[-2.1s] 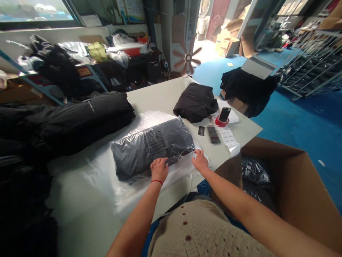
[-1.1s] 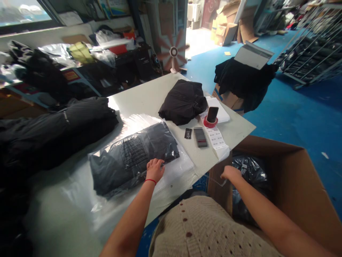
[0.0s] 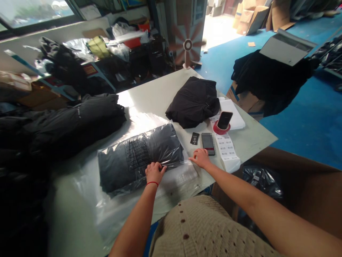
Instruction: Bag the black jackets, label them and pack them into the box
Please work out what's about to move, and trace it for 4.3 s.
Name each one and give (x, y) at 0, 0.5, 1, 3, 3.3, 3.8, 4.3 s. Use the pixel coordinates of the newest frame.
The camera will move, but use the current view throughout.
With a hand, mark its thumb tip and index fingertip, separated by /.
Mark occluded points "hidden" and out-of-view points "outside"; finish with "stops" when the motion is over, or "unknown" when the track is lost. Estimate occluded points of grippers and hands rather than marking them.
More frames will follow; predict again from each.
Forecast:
right hand: (189, 157)/(193, 160) (184, 161)/(188, 159) (184, 162)/(187, 158) (177, 150)/(184, 146) (165, 154)/(167, 140) (157, 157)/(158, 144) (157, 157)/(158, 145)

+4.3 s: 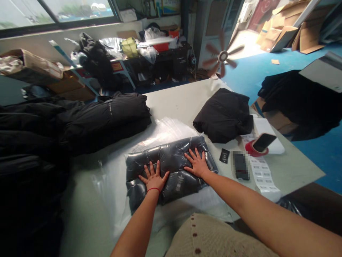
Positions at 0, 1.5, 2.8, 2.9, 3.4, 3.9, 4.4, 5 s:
right hand: (184, 168)/(184, 154) (184, 168)/(184, 155) (168, 167)/(165, 152) unknown

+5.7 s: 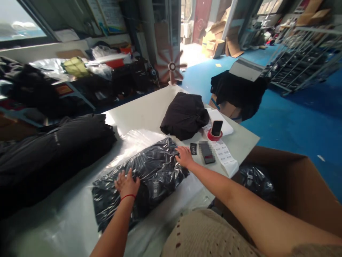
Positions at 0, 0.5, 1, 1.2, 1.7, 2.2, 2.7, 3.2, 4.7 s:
black jacket in clear plastic bag: (142, 182) (146, 176) (146, 176) (146, 176) (146, 176) (146, 176) (146, 176) (146, 176) (144, 185)
small white label sticker: hidden hidden hidden hidden (225, 154) (240, 150) (185, 171) (149, 180) (151, 183)
left hand: (138, 176)/(131, 170) (202, 161)/(204, 157) (217, 156)/(211, 152) (217, 155)/(209, 151) (218, 154)/(210, 150) (218, 151)/(213, 149) (183, 172)/(183, 174) (146, 183)/(146, 185) (129, 199)/(118, 194)
right hand: (177, 156)/(176, 150) (233, 161)/(236, 157) (231, 157)/(230, 152) (231, 157)/(229, 151) (232, 153)/(229, 151) (241, 149)/(239, 149) (188, 170)/(188, 166) (153, 177)/(153, 175) (167, 175)/(168, 163)

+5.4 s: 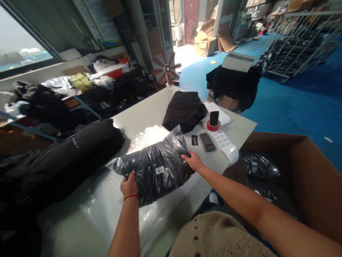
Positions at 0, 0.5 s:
black jacket in clear plastic bag: (155, 168) (216, 153)
small white label sticker: (159, 170) (220, 158)
left hand: (132, 172)/(133, 175) (191, 149)/(188, 150)
right hand: (181, 156)/(182, 157) (248, 158)/(243, 158)

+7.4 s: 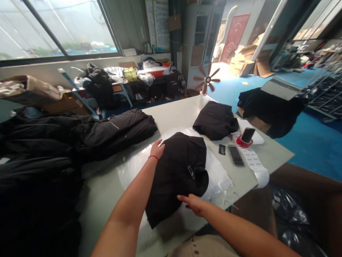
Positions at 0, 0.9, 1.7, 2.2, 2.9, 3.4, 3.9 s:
folded black jacket with hang tag: (176, 175) (173, 169) (174, 169) (173, 167) (173, 168) (174, 168) (173, 172)
left hand: (163, 145)/(161, 142) (189, 178)/(187, 173) (190, 187)/(186, 173) (176, 167)/(176, 169) (184, 186)/(185, 178) (172, 180)/(171, 176) (146, 189)/(149, 195)
right hand: (178, 198)/(178, 198) (196, 172)/(195, 175) (194, 172)/(195, 173) (184, 159)/(183, 158) (182, 167)/(179, 167) (185, 166)/(181, 158) (191, 147)/(195, 142)

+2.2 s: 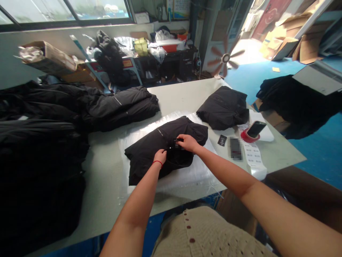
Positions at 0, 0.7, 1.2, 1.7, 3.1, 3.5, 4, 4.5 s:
folded black jacket with hang tag: (166, 148) (166, 150) (167, 150) (166, 154) (164, 151) (171, 151) (182, 147) (206, 152)
left hand: (169, 149)/(169, 151) (174, 168)/(176, 161) (162, 161)/(163, 157) (139, 163)/(141, 169) (150, 150)/(147, 149) (176, 151)/(174, 142) (164, 175)/(164, 165) (178, 176)/(177, 163)
right hand: (177, 143)/(176, 142) (175, 151)/(171, 150) (178, 150)/(176, 142) (189, 133)/(194, 129) (178, 138)/(171, 128) (163, 141)/(170, 133) (182, 136)/(183, 131) (209, 142)/(212, 137)

